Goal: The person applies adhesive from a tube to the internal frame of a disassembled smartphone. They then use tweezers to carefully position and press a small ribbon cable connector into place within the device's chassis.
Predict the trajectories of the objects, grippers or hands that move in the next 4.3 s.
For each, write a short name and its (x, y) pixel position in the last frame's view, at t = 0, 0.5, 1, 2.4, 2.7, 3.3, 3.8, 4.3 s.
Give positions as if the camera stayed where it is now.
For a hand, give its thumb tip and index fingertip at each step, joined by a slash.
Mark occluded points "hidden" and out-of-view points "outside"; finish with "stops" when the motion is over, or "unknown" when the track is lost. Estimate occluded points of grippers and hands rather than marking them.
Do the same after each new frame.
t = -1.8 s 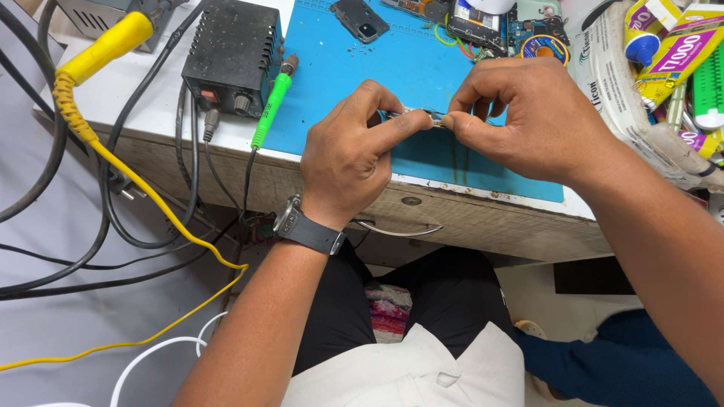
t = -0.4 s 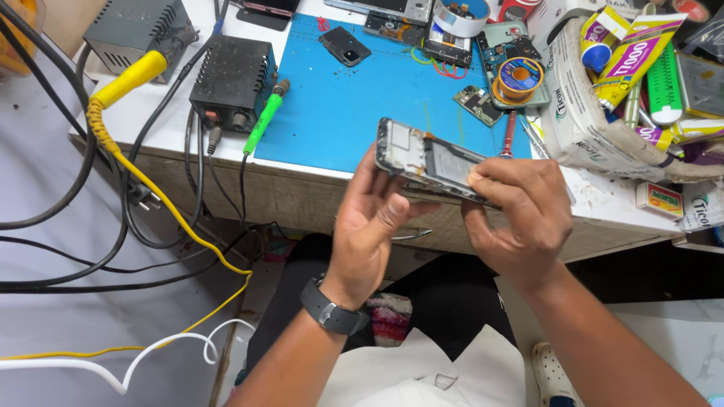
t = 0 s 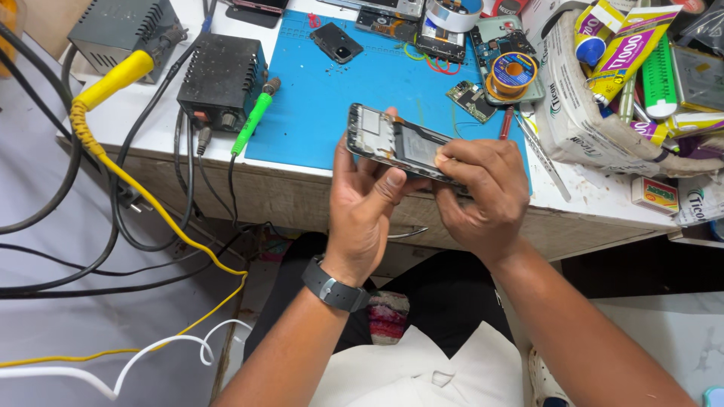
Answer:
disassembled smartphone with exposed battery: (414, 148) (399, 107) (400, 93) (420, 92) stops
left hand: (401, 170)/(373, 119) (388, 110)/(370, 62) (366, 78)/(393, 60) (389, 74)/(410, 58) stops
right hand: (439, 173)/(444, 165) (460, 140)/(473, 91) (436, 104)/(440, 81) (419, 83)/(410, 70) (421, 77)/(411, 70) (422, 78)/(409, 72) (428, 83)/(409, 69) (433, 80)/(405, 67)

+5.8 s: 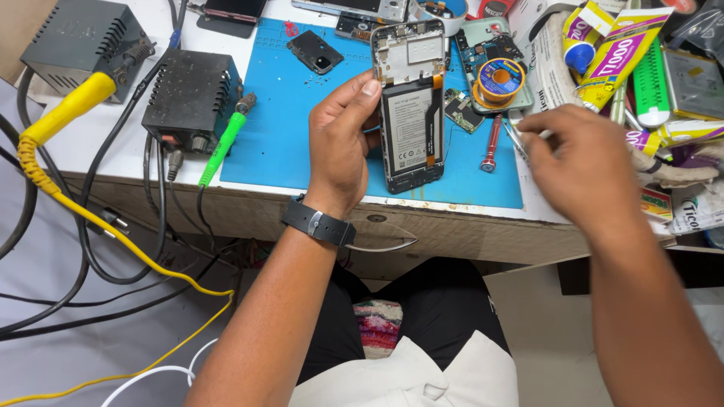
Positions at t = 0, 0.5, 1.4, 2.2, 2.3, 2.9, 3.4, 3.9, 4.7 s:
metal tweezers: (519, 144) (518, 152) (442, 107) (422, 73) (420, 73) stops
right hand: (524, 142)/(520, 126) (531, 167)/(528, 146) (494, 144)/(492, 117) (440, 90)/(440, 84) (440, 91)/(440, 86) (433, 94)/(434, 87) (431, 94)/(432, 89) (429, 93)/(429, 88) (436, 93)/(435, 90)

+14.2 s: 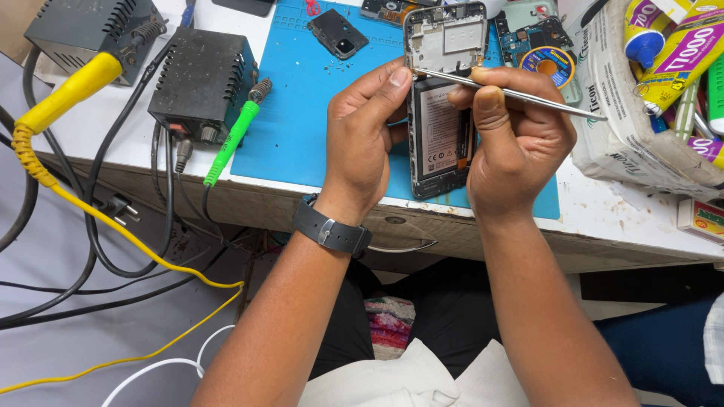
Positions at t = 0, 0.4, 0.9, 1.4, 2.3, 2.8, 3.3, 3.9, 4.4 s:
disassembled smartphone with exposed battery: (442, 101) (442, 101) (443, 101) (446, 103) (427, 106) (425, 99) (430, 105) (442, 104) (442, 103)
metal tweezers: (509, 94) (507, 95) (511, 92) (524, 87) outside (512, 376) (517, 382) (591, 128) (511, 94)
left hand: (398, 73)/(424, 57) (398, 74)/(425, 56) (398, 72)/(426, 56) (401, 72)/(427, 56) (381, 69)/(408, 58) (379, 60)/(403, 54) (383, 62)/(407, 57) (395, 65)/(420, 62) (395, 64)/(425, 59)
right hand: (483, 89)/(483, 86) (480, 90)/(480, 87) (485, 88)/(484, 82) (513, 86)/(507, 69) outside/(517, 392) (505, 388)/(491, 360) (509, 389)/(495, 366) (577, 138)/(573, 108) (478, 84)/(489, 77)

